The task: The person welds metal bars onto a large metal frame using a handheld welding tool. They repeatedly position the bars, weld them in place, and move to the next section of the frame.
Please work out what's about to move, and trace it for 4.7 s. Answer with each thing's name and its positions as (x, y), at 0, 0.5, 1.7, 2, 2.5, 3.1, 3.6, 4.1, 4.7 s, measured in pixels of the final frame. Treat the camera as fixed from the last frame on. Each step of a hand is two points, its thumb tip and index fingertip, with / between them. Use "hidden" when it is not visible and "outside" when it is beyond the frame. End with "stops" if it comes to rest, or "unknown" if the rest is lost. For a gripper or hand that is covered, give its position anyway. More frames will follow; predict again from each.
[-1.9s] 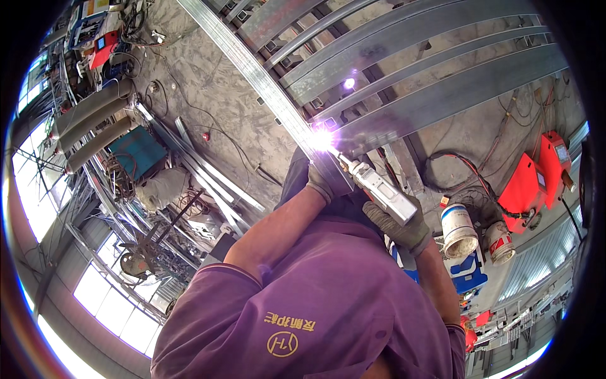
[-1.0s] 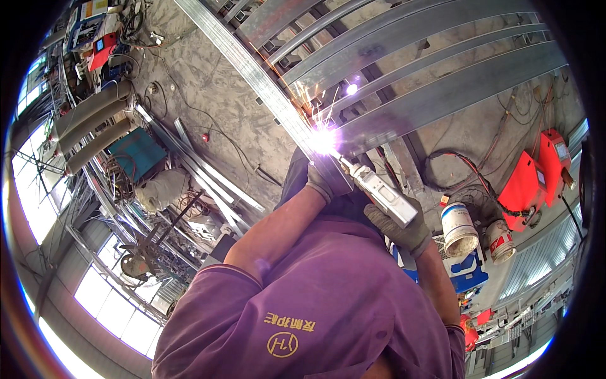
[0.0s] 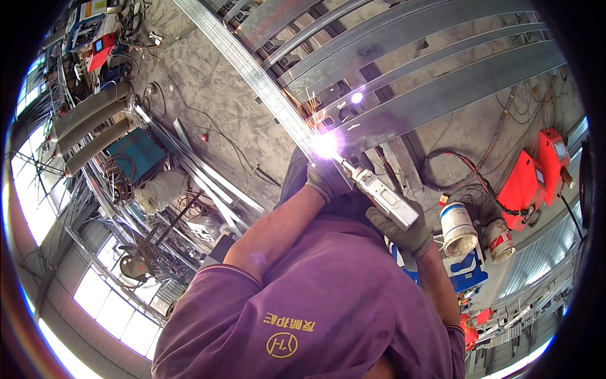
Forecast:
silver handheld welding gun: (384, 197) (385, 199) (387, 203) (387, 204) (388, 206) (389, 208) (390, 209) (391, 221) (395, 213)
left hand: (317, 145)/(340, 141) (318, 146)/(339, 140) (322, 141)/(340, 137) (323, 143)/(331, 135) (326, 143)/(335, 138) (326, 142)/(337, 135) (323, 140)/(338, 133) (320, 138)/(337, 134) (322, 134)/(341, 127)
right hand: (370, 218)/(376, 197) (371, 219)/(377, 199) (373, 222)/(378, 204) (373, 223)/(379, 205) (374, 224)/(380, 209) (376, 226)/(380, 211) (377, 227)/(382, 214) (377, 238)/(382, 225) (376, 229)/(383, 215)

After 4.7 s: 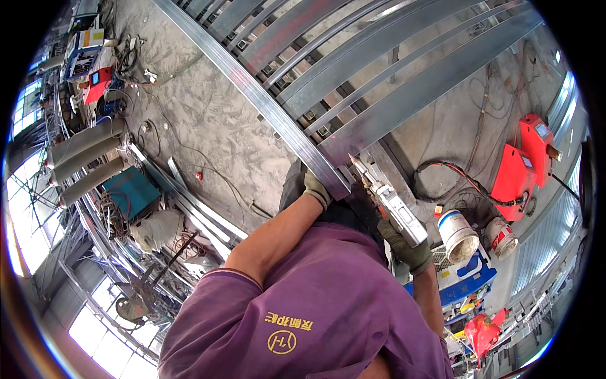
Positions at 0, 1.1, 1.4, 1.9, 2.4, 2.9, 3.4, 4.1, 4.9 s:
silver handheld welding gun: (397, 210) (389, 224) (401, 223) (387, 212) (380, 195) (373, 173) (369, 169) stops
thin steel bar: (400, 63) (402, 69) (388, 78) (394, 72) (398, 70) stops
left hand: (317, 155)/(334, 147) (353, 94)/(346, 93) (357, 92)/(344, 92) (358, 92)/(344, 90) (360, 97)/(351, 92) (359, 98)/(350, 94) (351, 95)/(351, 94) (352, 96)/(352, 95) (361, 96)/(354, 92)
right hand: (381, 229)/(386, 215) (369, 241)/(377, 222) (380, 237)/(386, 224) (368, 231)/(375, 213) (364, 217)/(370, 196) (361, 197)/(362, 176) (358, 193)/(360, 173) stops

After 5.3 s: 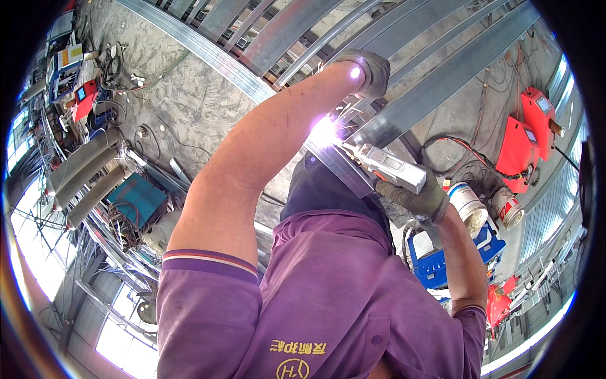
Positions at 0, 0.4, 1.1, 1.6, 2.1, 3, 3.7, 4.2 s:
silver handheld welding gun: (388, 166) (389, 168) (401, 180) (396, 194) (388, 195) (386, 177) (376, 134) (369, 129)
thin steel bar: (414, 63) (414, 62) (414, 63) (418, 63) (421, 52) stops
thin steel bar: (329, 37) (329, 37) (329, 37) (329, 37) (356, 16) (360, 14) stops
left hand: (373, 88)/(364, 84) (372, 86)/(363, 82) (361, 89)/(360, 85) (375, 85)/(359, 82) (350, 58)/(342, 49) (363, 76)/(345, 51) (365, 76)/(350, 54) (367, 78)/(351, 55)
right hand: (382, 192)/(380, 171) (382, 194)/(382, 172) (389, 203)/(390, 180) (379, 215)/(384, 192) (373, 215)/(378, 192) (371, 199)/(376, 178) (363, 164)/(362, 138) (357, 157)/(356, 137)

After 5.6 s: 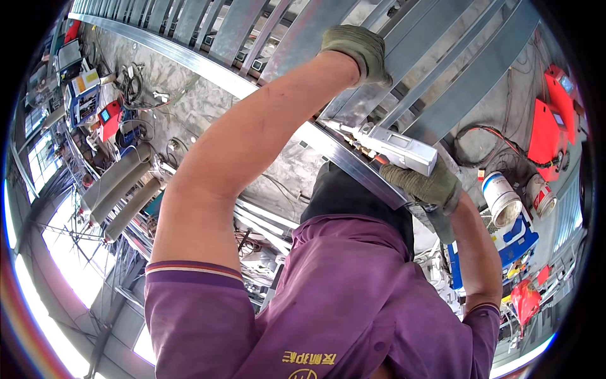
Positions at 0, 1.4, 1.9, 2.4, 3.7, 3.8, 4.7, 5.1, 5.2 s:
silver handheld welding gun: (398, 149) (414, 153) (405, 141) (391, 141) (391, 145) (392, 144) (396, 147) stops
thin steel bar: (369, 22) (343, 37) (370, 19) stops
left hand: (383, 80)/(366, 61) (279, 51)/(258, 40) (381, 79)/(364, 62) (379, 77)/(365, 60) (381, 79)/(365, 55) stops
right hand: (385, 177)/(383, 152) (401, 185)/(399, 157) (390, 171)/(388, 145) (380, 173)/(377, 146) (380, 171)/(378, 148) (385, 170)/(379, 146) (385, 173)/(382, 150) stops

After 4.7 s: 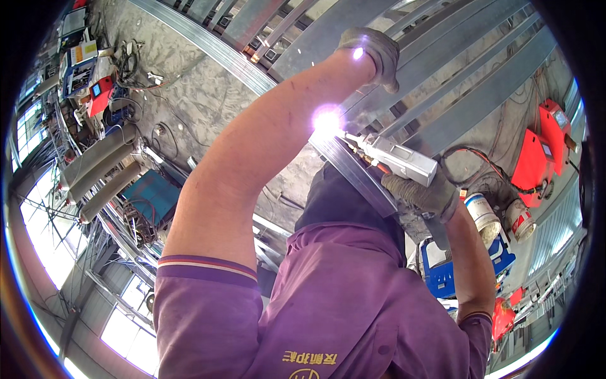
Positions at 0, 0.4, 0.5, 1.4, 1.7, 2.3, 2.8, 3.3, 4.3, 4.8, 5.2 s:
silver handheld welding gun: (399, 159) (400, 160) (400, 160) (403, 163) (404, 165) (406, 166) (408, 169) (411, 171) (412, 176) (404, 170) (416, 210)
thin steel bar: (393, 31) (393, 31) (393, 31) (391, 29) (390, 29) (388, 29) (388, 29) (389, 30) (396, 28) (400, 32) (372, 49)
left hand: (393, 91)/(378, 65) (393, 90)/(379, 64) (392, 91)/(378, 64) (390, 88)/(377, 65) (391, 88)/(377, 64) (389, 88)/(376, 62) (389, 88)/(375, 62) (390, 89)/(376, 61) (391, 90)/(379, 68) (394, 89)/(383, 66) (386, 54)/(355, 40)
right hand: (385, 183)/(384, 160) (387, 185)/(385, 160) (387, 184)/(386, 161) (391, 190)/(390, 165) (393, 191)/(391, 166) (395, 192)/(393, 170) (397, 193)/(396, 172) (398, 196)/(397, 174) (395, 198)/(398, 175) (386, 192)/(390, 168) (400, 231)/(401, 217)

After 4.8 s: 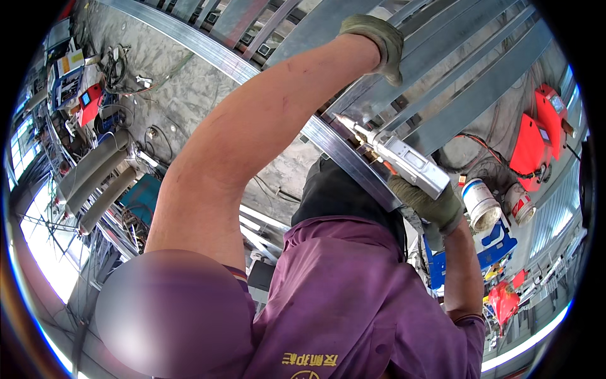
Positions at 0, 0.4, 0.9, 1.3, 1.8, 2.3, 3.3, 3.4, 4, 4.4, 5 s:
silver handheld welding gun: (408, 164) (421, 203) (410, 202) (412, 193) (403, 167) (405, 165) (383, 139) (380, 138) (378, 142) stops
thin steel bar: (397, 20) (369, 39) (367, 31) (369, 29) (396, 22) stops
left hand: (394, 80)/(381, 56) (385, 43)/(351, 30) (382, 63)/(355, 27) (381, 64)/(355, 30) (388, 66)/(374, 38) (386, 67)/(376, 46) (389, 73)/(372, 50) stops
right hand: (391, 188)/(394, 162) (406, 225)/(407, 212) (399, 222)/(403, 206) (398, 217)/(401, 195) (386, 193)/(390, 164) (387, 190)/(389, 161) (368, 167)/(368, 144) (365, 166)/(366, 143) (365, 168)/(366, 149) (365, 170)/(366, 148) (369, 171)/(369, 149)

